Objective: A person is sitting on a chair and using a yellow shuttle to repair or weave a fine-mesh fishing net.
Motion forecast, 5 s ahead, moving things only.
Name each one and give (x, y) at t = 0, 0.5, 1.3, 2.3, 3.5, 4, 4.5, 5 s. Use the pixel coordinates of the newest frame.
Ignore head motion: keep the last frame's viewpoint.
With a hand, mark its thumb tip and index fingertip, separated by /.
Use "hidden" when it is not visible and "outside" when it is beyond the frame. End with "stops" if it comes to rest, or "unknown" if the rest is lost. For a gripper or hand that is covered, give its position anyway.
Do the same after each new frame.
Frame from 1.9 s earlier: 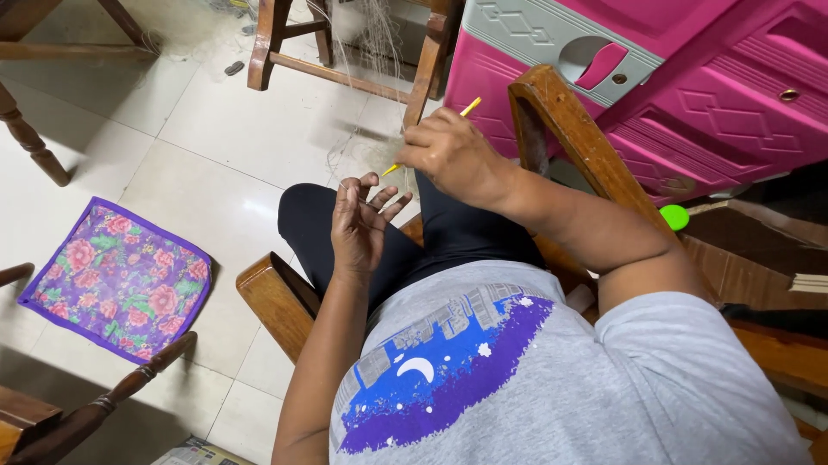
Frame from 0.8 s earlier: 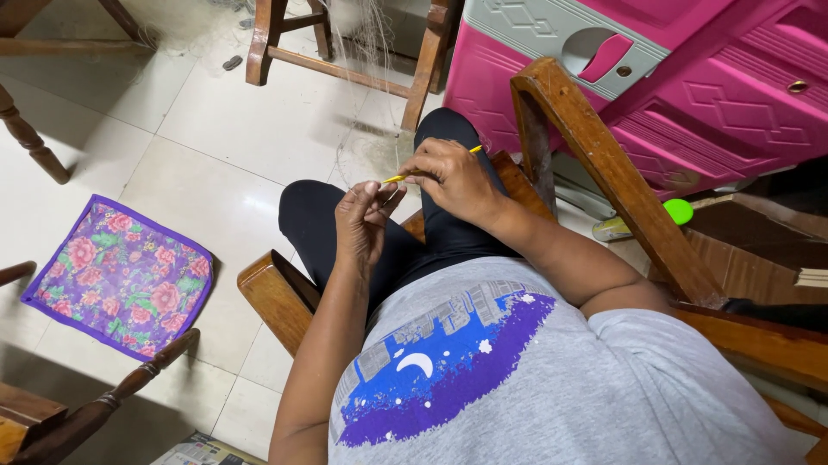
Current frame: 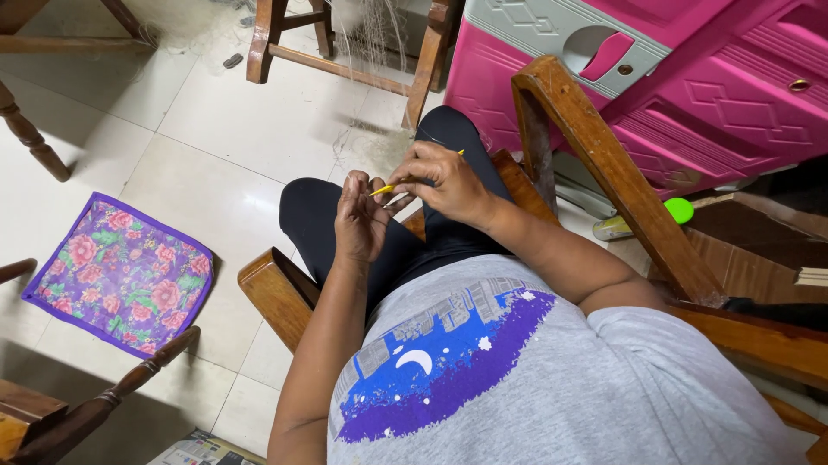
yellow netting shuttle: (417, 174) (400, 217) (435, 228) (426, 144) (452, 210) (434, 229) (438, 236) (422, 178)
left hand: (350, 177)/(360, 192) (350, 178)/(357, 186) (365, 178)/(353, 182) (379, 182)/(360, 183) (378, 179)/(356, 184) (361, 179)/(351, 190) stops
right hand: (389, 186)/(390, 183) (398, 237)/(396, 230) (419, 238)/(409, 219) (392, 163)/(398, 166) (453, 202)/(443, 205) (415, 235)/(407, 231) (422, 238)/(411, 238) (397, 187)/(389, 186)

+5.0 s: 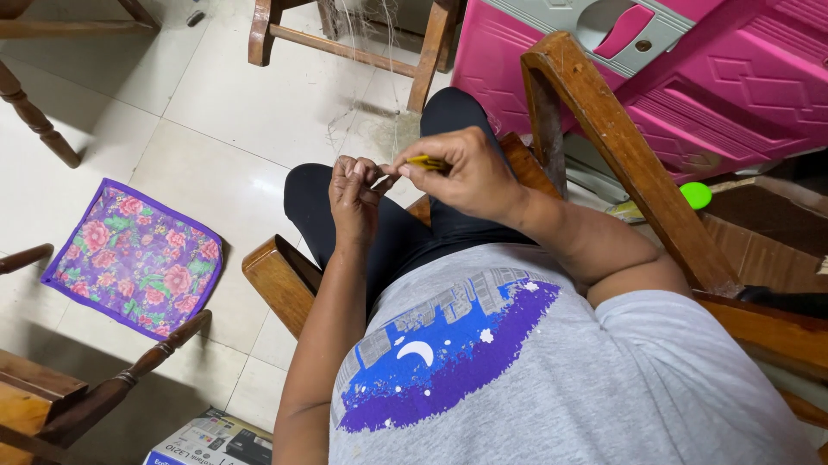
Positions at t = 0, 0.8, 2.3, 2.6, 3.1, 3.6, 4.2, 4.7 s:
yellow netting shuttle: (426, 163) (424, 123) (412, 262) (442, 171) (432, 188) (453, 144) (434, 183) (424, 164)
fine-mesh fishing net: (370, 59) (361, 55) (369, 58) (367, 60) (371, 61) (366, 56) (347, 55) (342, 49)
left hand: (359, 161)/(352, 174) (349, 158)/(350, 156) (363, 159)/(365, 159) (364, 160)/(365, 158) (373, 164)/(374, 166) (327, 160)/(339, 167) (301, 164)/(317, 173) (322, 184)/(309, 196)
right hand: (399, 172)/(391, 172) (380, 137)/(369, 131) (407, 262)/(398, 266) (419, 174)/(410, 161) (403, 191)/(402, 191) (430, 152)/(403, 124) (415, 158)/(380, 160) (407, 173)/(385, 173)

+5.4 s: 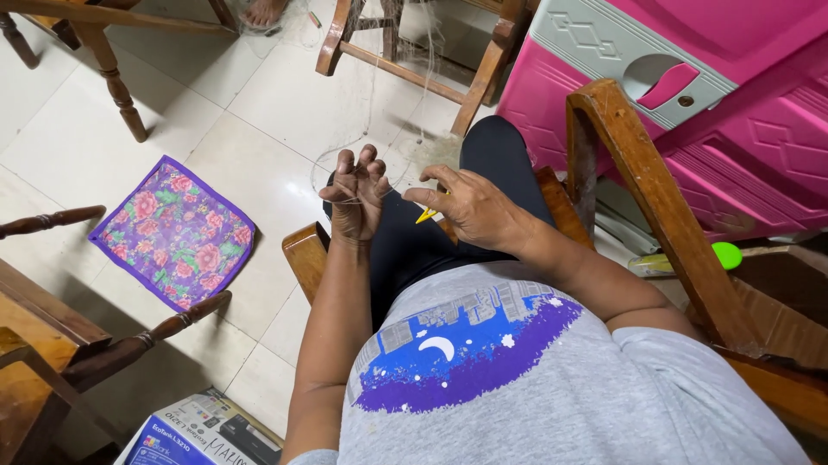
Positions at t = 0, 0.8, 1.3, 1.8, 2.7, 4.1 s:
yellow netting shuttle: (437, 207) (492, 171) (396, 167) (346, 134) (440, 131) (436, 133)
fine-mesh fishing net: (401, 67) (411, 74) (420, 73) (428, 58) (414, 78) (396, 83)
left hand: (323, 193)/(345, 169) (356, 212)/(381, 164) (349, 196)/(397, 146) (338, 192)/(408, 144) (334, 192)/(387, 164) (333, 192)/(389, 160)
right hand: (425, 215)/(405, 192) (475, 174)/(446, 154) (394, 168)/(340, 147) (347, 135)/(312, 103) (429, 131)/(421, 143) (419, 134)/(412, 146)

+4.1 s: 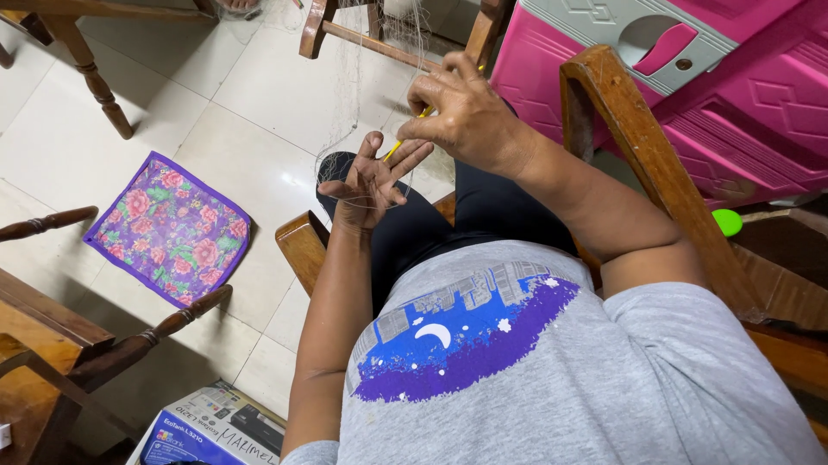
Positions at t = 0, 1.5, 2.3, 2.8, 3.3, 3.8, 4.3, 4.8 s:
yellow netting shuttle: (424, 116) (344, 330) (276, 320) (288, 302) (296, 297) (449, 179) (457, 189) (454, 190)
left hand: (321, 184)/(378, 147) (328, 188)/(372, 149) (329, 190)/(376, 171) (326, 188)/(371, 171) (325, 188)/(367, 168) (324, 189)/(363, 163) (334, 188)/(379, 149) (343, 181)/(381, 152)
right hand: (406, 118)/(400, 132) (347, 321)/(330, 324) (278, 311)/(268, 315) (289, 307)/(276, 308) (301, 294)/(287, 296) (428, 178)/(425, 174) (448, 164)/(450, 158) (444, 168)/(445, 159)

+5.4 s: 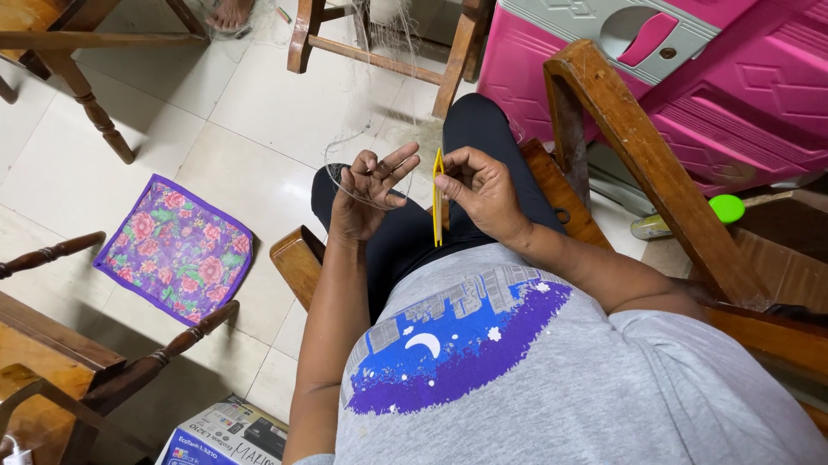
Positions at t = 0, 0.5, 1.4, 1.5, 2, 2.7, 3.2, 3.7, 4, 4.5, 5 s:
yellow netting shuttle: (437, 198) (430, 201) (382, 198) (379, 196) (371, 185) stops
thin metal knife: hidden hidden hidden hidden hidden hidden (553, 196) (494, 152) (432, 178) (422, 185) (421, 184)
left hand: (338, 171)/(370, 167) (342, 161)/(370, 170) (350, 155)/(378, 157) (347, 154)/(377, 160) stops
right hand: (432, 176)/(434, 167) (427, 182)/(430, 172) (396, 214)/(402, 215) (394, 212)/(399, 213) (547, 160)/(546, 147) (566, 215)/(562, 214) (563, 212)/(570, 205) (517, 188)/(518, 181) (455, 206)/(467, 217) (444, 211)/(458, 218) (440, 210)/(454, 215)

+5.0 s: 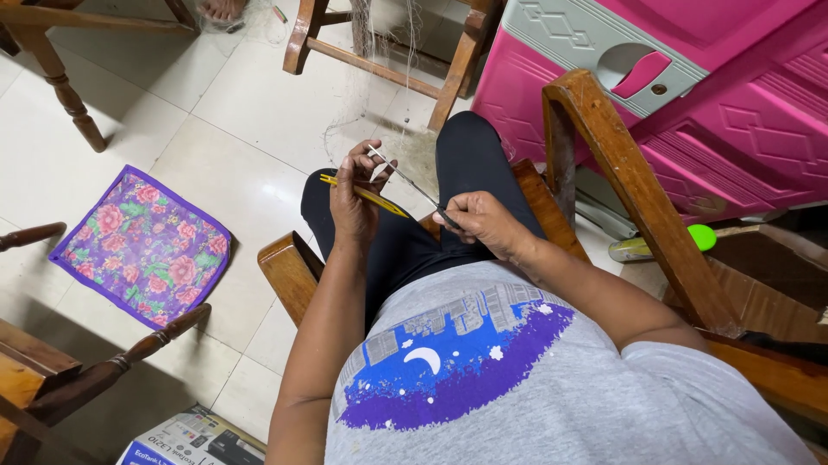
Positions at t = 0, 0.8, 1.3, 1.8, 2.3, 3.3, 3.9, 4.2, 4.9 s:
yellow netting shuttle: (366, 195) (359, 196) (356, 200) (359, 203) (359, 214) (487, 158) (448, 148) (457, 157) (468, 180)
thin metal knife: (419, 192) (510, 163) hidden hidden hidden hidden hidden hidden hidden
fine-mesh fishing net: (376, 67) (377, 69) (370, 73) (375, 74) (379, 70) (377, 70) (398, 67) (407, 67) (409, 70)
left hand: (345, 155)/(370, 167) (328, 161)/(352, 166) (326, 162)/(353, 176) (328, 165)/(354, 179) (325, 168)/(355, 181) (290, 178)/(344, 174) (289, 176)/(341, 176) (288, 175)/(338, 175) (327, 163)/(336, 174)
right hand: (437, 219)/(450, 225) (521, 196)/(528, 190) (554, 244)/(557, 248) (456, 204)/(455, 198) (376, 234)/(360, 226) (460, 131)/(460, 135) (428, 121)/(436, 123) (441, 125)/(446, 129) (452, 150)/(456, 155)

